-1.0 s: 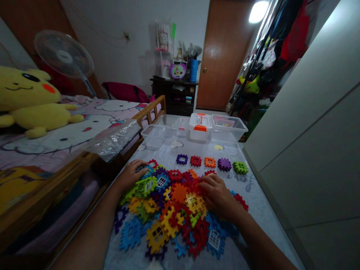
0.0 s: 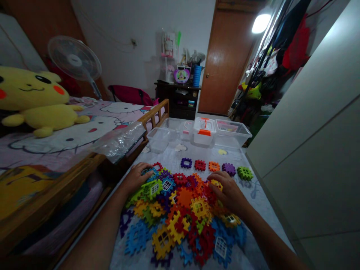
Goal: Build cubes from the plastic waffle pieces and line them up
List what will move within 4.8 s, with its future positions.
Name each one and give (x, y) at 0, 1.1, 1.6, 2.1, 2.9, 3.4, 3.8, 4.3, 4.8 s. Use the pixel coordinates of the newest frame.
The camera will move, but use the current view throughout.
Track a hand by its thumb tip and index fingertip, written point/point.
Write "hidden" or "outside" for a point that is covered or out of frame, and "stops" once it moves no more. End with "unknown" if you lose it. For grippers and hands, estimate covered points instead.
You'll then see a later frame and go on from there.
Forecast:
solid orange waffle piece: (184, 197) (184, 197) (184, 197) (184, 197) (184, 197) (184, 197) (184, 197) (183, 199) (206, 182)
red waffle piece: (209, 192) (209, 191) (210, 177) (200, 163) stops
right hand: (210, 184)/(205, 182) (209, 201)/(208, 189) (211, 183)/(206, 171) (201, 168)/(199, 160) (197, 181)/(192, 171) (194, 183)/(190, 179) (207, 189)/(206, 192) (183, 210)/(185, 194) (205, 190)/(202, 174)

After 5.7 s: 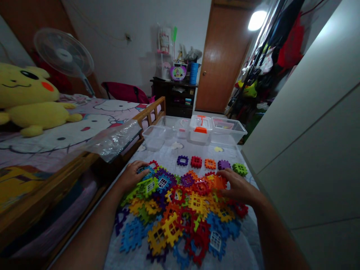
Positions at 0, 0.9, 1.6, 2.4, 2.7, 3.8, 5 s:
red waffle frame piece: (178, 194) (178, 194) (178, 194) (178, 195) (178, 195) (205, 183) (196, 160)
right hand: (222, 191)/(216, 177) (206, 192)/(203, 190) (200, 190)/(197, 184) (180, 205)/(176, 189) (183, 205)/(176, 188) (203, 191)/(201, 182) (196, 167)/(196, 155)

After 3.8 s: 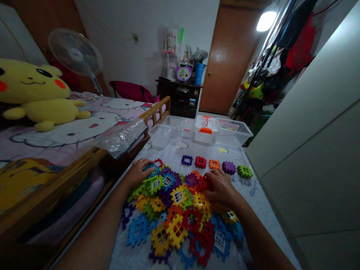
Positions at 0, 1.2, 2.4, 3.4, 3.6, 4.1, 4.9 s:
red waffle frame piece: (209, 183) (200, 161) stops
yellow four-pane waffle piece: (201, 201) (201, 201) hidden hidden hidden hidden (209, 192)
right hand: (208, 191)/(205, 182) (200, 167)/(200, 155) (197, 235)/(195, 220) (208, 192)/(203, 191) (202, 199)/(198, 190) (205, 199)/(203, 193) (212, 199)/(209, 193)

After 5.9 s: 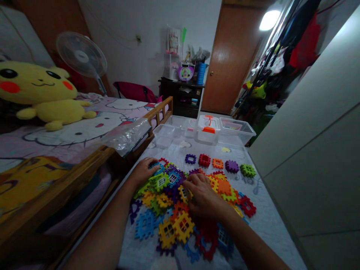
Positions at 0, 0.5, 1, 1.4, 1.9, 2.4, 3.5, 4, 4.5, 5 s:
yellow waffle piece with white window: (184, 193) (213, 171) (211, 182) (210, 182) (211, 179) (191, 155) (177, 157) stops
right hand: (192, 201)/(182, 188) (212, 178)/(210, 166) (211, 189)/(212, 180) (211, 190)/(212, 183) (210, 188)/(211, 179) (190, 162)/(193, 154) (179, 159)/(182, 151) (177, 162)/(179, 151) (223, 188)/(218, 181) (234, 183)/(230, 179)

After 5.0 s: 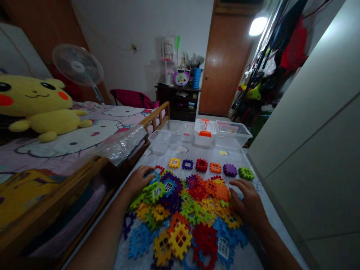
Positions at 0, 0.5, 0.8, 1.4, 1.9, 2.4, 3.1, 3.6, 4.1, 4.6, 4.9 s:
solid orange waffle piece: (222, 192) (222, 192) (222, 192) (222, 192) (223, 190) (215, 188) hidden hidden hidden hidden hidden
orange waffle frame piece: hidden hidden hidden hidden hidden hidden (219, 198) (221, 195) (218, 198) (219, 186) (216, 164)
right hand: (231, 189)/(228, 184) (224, 193)/(219, 186) (200, 200)/(198, 184) (229, 186)/(226, 179) (223, 198)/(220, 185) (211, 192)/(211, 180) (216, 194)/(213, 192) (218, 199)/(215, 186) (216, 208)/(215, 195) (221, 193)/(216, 177) (215, 170)/(214, 160)

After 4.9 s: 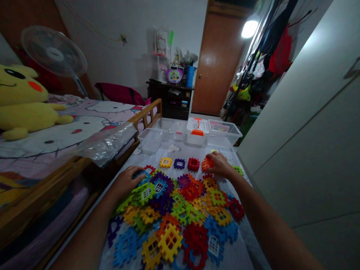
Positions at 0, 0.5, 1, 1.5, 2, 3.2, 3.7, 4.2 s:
green waffle piece with white window: (217, 197) (217, 197) (217, 197) (217, 197) (217, 197) (217, 197) (217, 204) (209, 189)
right hand: (206, 169)/(206, 159) (208, 170)/(205, 159) (194, 199)/(188, 186) (206, 183)/(199, 176) (211, 185)/(209, 178) (227, 207)/(218, 192) (220, 199)/(222, 197) (213, 187)/(212, 184)

